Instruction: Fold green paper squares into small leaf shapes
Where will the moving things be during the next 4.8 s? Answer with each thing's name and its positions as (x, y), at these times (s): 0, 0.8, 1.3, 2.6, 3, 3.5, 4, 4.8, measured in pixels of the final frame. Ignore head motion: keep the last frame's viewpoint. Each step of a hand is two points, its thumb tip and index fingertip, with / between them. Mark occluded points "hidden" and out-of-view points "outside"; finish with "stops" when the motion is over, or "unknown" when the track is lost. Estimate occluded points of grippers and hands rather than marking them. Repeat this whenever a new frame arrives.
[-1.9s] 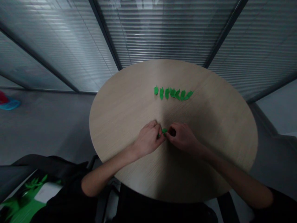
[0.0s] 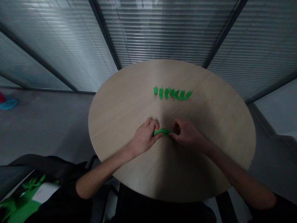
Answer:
left hand: (162, 134)/(157, 132) (164, 132)/(163, 132) (161, 133)/(167, 133) (164, 136)/(163, 137) (163, 135)/(162, 138) (161, 133)/(160, 136) stops
right hand: (170, 134)/(174, 131) (167, 134)/(169, 133) (171, 133)/(165, 129) (167, 135)/(166, 137) (167, 135)/(165, 136) (166, 133)/(167, 135) stops

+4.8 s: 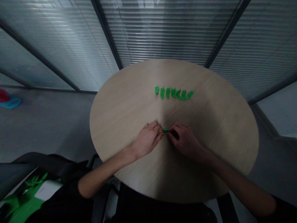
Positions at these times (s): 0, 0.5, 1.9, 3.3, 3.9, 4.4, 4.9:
left hand: (163, 133)/(161, 136) (162, 132)/(160, 135) (163, 132)/(161, 135) (162, 132)/(160, 133) (162, 132)/(158, 129) stops
right hand: (168, 134)/(169, 135) (168, 132)/(170, 135) (168, 132)/(169, 134) (169, 132)/(169, 128) (170, 133)/(172, 129) stops

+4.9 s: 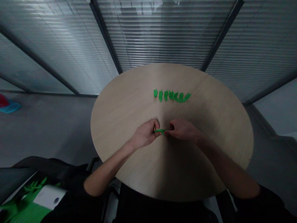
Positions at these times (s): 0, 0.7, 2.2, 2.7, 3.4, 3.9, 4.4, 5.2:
folded green paper: (162, 131) (166, 132) (166, 124) (170, 120) stops
left hand: (160, 134)/(157, 130) (160, 133)/(160, 131) (167, 127)/(164, 124) (171, 121)/(165, 121) (169, 121)/(166, 121) (170, 125)/(166, 125) (167, 124)/(165, 125) (167, 126)/(166, 126)
right hand: (164, 132)/(172, 132) (168, 139)/(166, 131) (167, 125)/(165, 128) (170, 121)/(170, 124) (169, 123)/(170, 123) stops

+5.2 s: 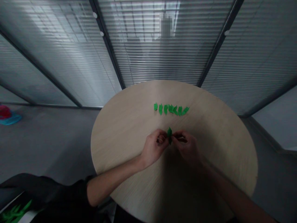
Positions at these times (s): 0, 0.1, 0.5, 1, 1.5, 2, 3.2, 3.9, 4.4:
left hand: (168, 139)/(167, 139) (168, 139)/(166, 140) (169, 139)/(167, 140) (172, 135)/(169, 136) (170, 134)/(166, 136) (171, 136)/(168, 138) (171, 143)/(168, 139) stops
right hand: (171, 137)/(172, 138) (172, 137)/(172, 139) (173, 138)/(172, 139) (173, 139)/(167, 135) (175, 140)/(166, 135) (175, 142)/(166, 138) (173, 140)/(170, 140) stops

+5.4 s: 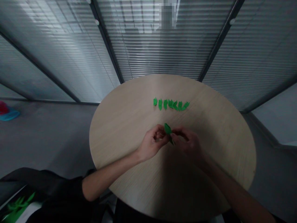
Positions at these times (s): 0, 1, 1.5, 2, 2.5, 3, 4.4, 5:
left hand: (172, 137)/(167, 136) (172, 134)/(168, 134) (172, 134)/(168, 137) (173, 134)/(167, 139) (172, 133)/(167, 138) (172, 133)/(165, 137) (170, 129)/(166, 138) (169, 128)/(165, 135)
right hand: (172, 135)/(170, 135) (171, 133)/(169, 137) (170, 132)/(170, 138) (170, 133)/(170, 140) (169, 134)/(170, 139) (168, 135)/(169, 140) (165, 139)/(165, 146) (166, 138)/(166, 146)

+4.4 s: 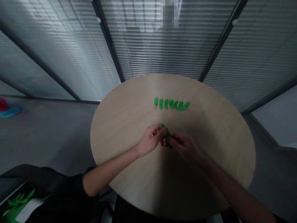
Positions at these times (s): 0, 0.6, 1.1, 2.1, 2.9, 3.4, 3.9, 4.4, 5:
left hand: (171, 128)/(166, 137) (170, 127)/(165, 134) (171, 128)/(164, 136) (167, 125)/(161, 132) (167, 124)/(161, 131) (170, 134)/(167, 129) (170, 135)/(166, 133) (171, 136)/(169, 132) (171, 138)/(174, 132)
right hand: (166, 138)/(165, 145) (166, 137)/(166, 145) (164, 136)/(164, 143) (168, 132)/(165, 143) (169, 132)/(168, 139) (173, 131)/(177, 131) (174, 132)/(176, 126) (174, 130)/(175, 131) (173, 131)/(174, 132)

